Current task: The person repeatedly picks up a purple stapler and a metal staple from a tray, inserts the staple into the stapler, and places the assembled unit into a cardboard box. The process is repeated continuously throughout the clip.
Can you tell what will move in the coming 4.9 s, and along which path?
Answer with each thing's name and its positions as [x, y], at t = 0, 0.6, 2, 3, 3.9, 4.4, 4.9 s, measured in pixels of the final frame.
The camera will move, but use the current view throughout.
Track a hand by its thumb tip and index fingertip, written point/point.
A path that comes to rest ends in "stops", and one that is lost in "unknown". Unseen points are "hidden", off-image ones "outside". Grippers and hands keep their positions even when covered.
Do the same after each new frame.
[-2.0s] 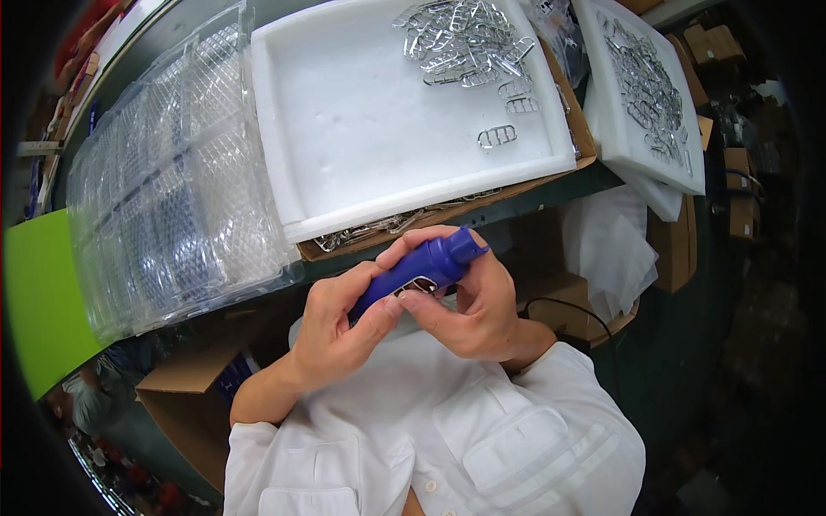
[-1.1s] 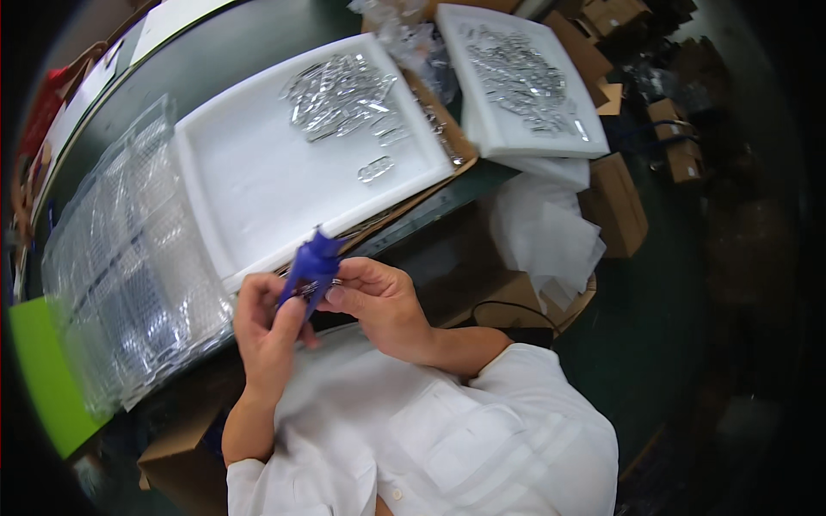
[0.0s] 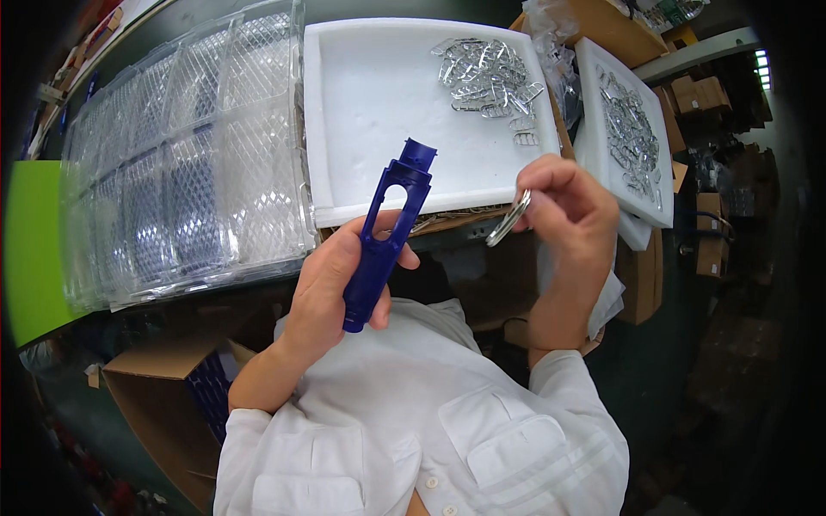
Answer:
purple plastic housing: [386, 235] [417, 250] [407, 234] [398, 273] outside stops
chrome oval insert: [508, 218] [411, 238] [407, 252] [433, 273] hidden hidden hidden
left hand: [347, 233]/[399, 218] [394, 275]/[413, 232] [401, 258]/[404, 265] [389, 325]/[387, 253] outside [167, 406]/[160, 399] [228, 366]/[221, 364]
right hand: [521, 196]/[519, 183] [441, 229]/[449, 218] [420, 239]/[434, 211] [458, 251]/[482, 229] [533, 199]/[542, 174] [510, 114]/[504, 106] [490, 123]/[489, 112]

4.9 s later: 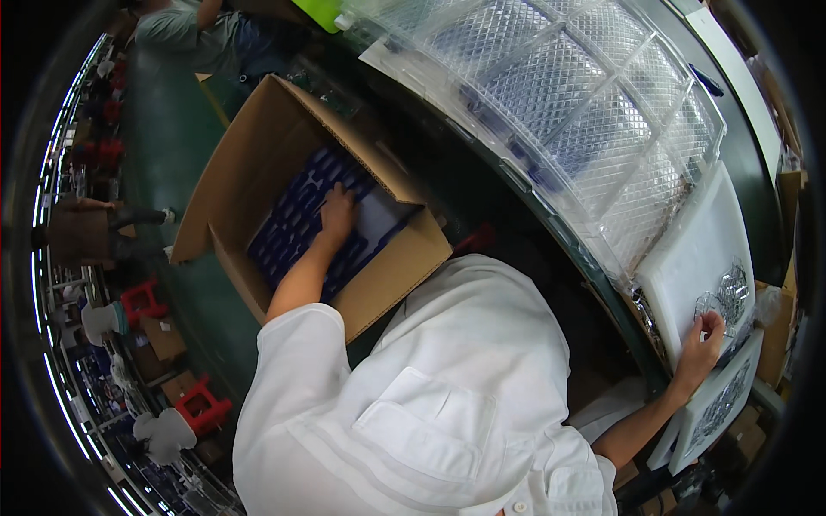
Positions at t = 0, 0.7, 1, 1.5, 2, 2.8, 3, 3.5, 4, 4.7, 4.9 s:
purple plastic housing: hidden hidden hidden [286, 161] [609, 286] [622, 334] [622, 333] [620, 337] [621, 338] [630, 336] [629, 340]
chrome oval insert: hidden hidden hidden hidden [699, 318] [637, 340] [637, 340] [633, 344] [641, 349] [635, 341] [626, 340]
left hand: [356, 205]/[353, 197] [363, 211]/[373, 201] [347, 204]/[362, 190] [273, 159]/[299, 135] [606, 270]/[613, 275] [602, 336]/[622, 330] [602, 334]/[623, 330] [603, 336]/[621, 329] [599, 336]/[619, 331] [600, 333]/[621, 331] [606, 335]/[620, 333]
right hand: [703, 322]/[709, 316] [701, 320]/[711, 313] [697, 319]/[704, 308] [693, 322]/[699, 315] [697, 326]/[709, 308] [648, 345]/[659, 340] [648, 346]/[658, 340] [648, 347]/[655, 344] [653, 352]/[663, 350] [646, 341]/[667, 340] [643, 340]/[664, 335]

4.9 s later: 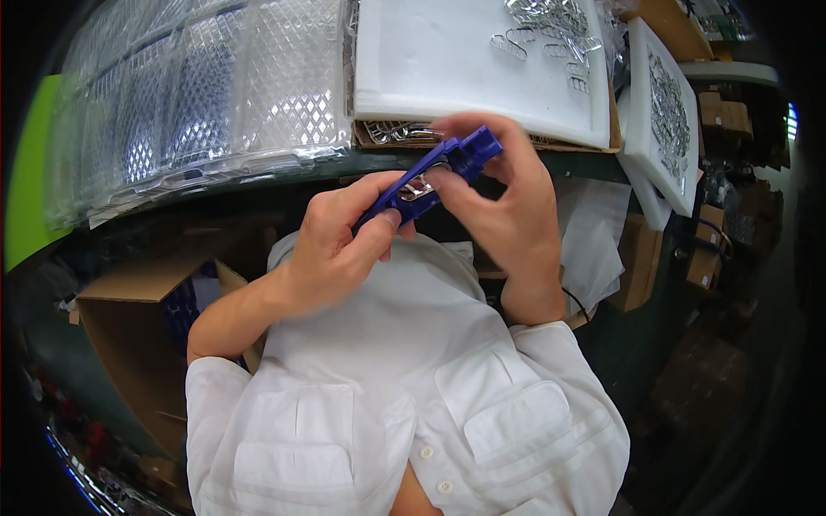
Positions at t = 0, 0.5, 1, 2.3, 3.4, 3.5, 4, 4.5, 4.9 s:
purple plastic housing: [423, 183] [415, 170] [421, 200] hidden hidden hidden hidden hidden hidden
purple plastic housing: hidden hidden hidden hidden [233, 255] [228, 263] [207, 330] [373, 242] [416, 225]
chrome oval insert: [418, 187] [410, 180] [436, 188] hidden hidden hidden hidden hidden hidden
chrome oval insert: [508, 46] [508, 46] [508, 46] [508, 46] [551, 76] [558, 77] [529, 121] [484, 201] [435, 228]
left hand: [387, 208]/[414, 184] [405, 177]/[403, 201] [399, 217]/[415, 193] unknown
right hand: [436, 166]/[462, 132] [422, 166]/[434, 147] [460, 176]/[450, 148] [544, 94]/[553, 77] [561, 70]/[560, 63] [567, 74]/[564, 62] [541, 121]/[531, 100] [505, 187]/[507, 167] [458, 212]/[467, 203]

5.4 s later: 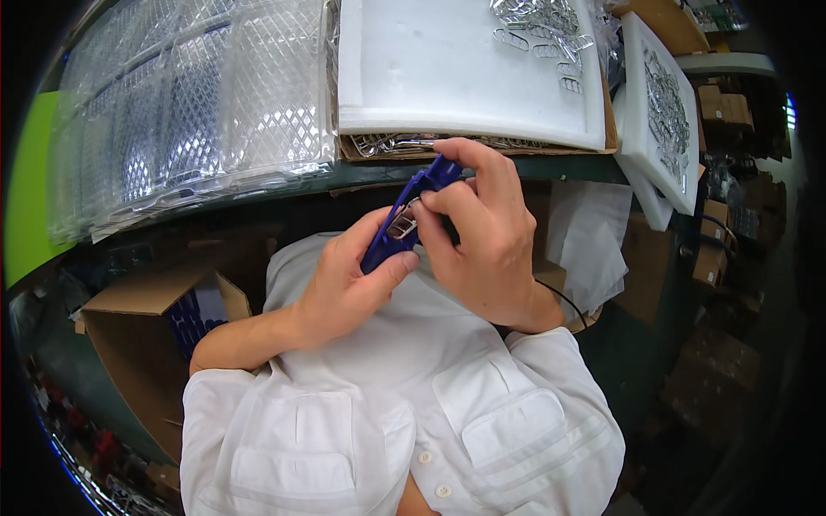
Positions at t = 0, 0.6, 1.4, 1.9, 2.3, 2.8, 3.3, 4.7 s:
purple plastic housing: [407, 219] [404, 202] [408, 239] [396, 216] outside outside stops
chrome oval insert: [404, 222] [407, 214] [440, 234] [438, 199] hidden hidden hidden hidden
chrome oval insert: [511, 39] [511, 39] [511, 39] [511, 39] [511, 39] [511, 39] [529, 58] [496, 138]
left hand: [412, 261]/[410, 217] [395, 214]/[398, 235] [392, 290]/[390, 214] [387, 251]/[392, 181] unknown
right hand: [430, 205]/[439, 194] [418, 201]/[425, 183] [451, 223]/[472, 198] [484, 183]/[504, 145] [519, 174]/[531, 155] [539, 54]/[537, 43] [536, 53]/[531, 29] [517, 132]/[517, 122]

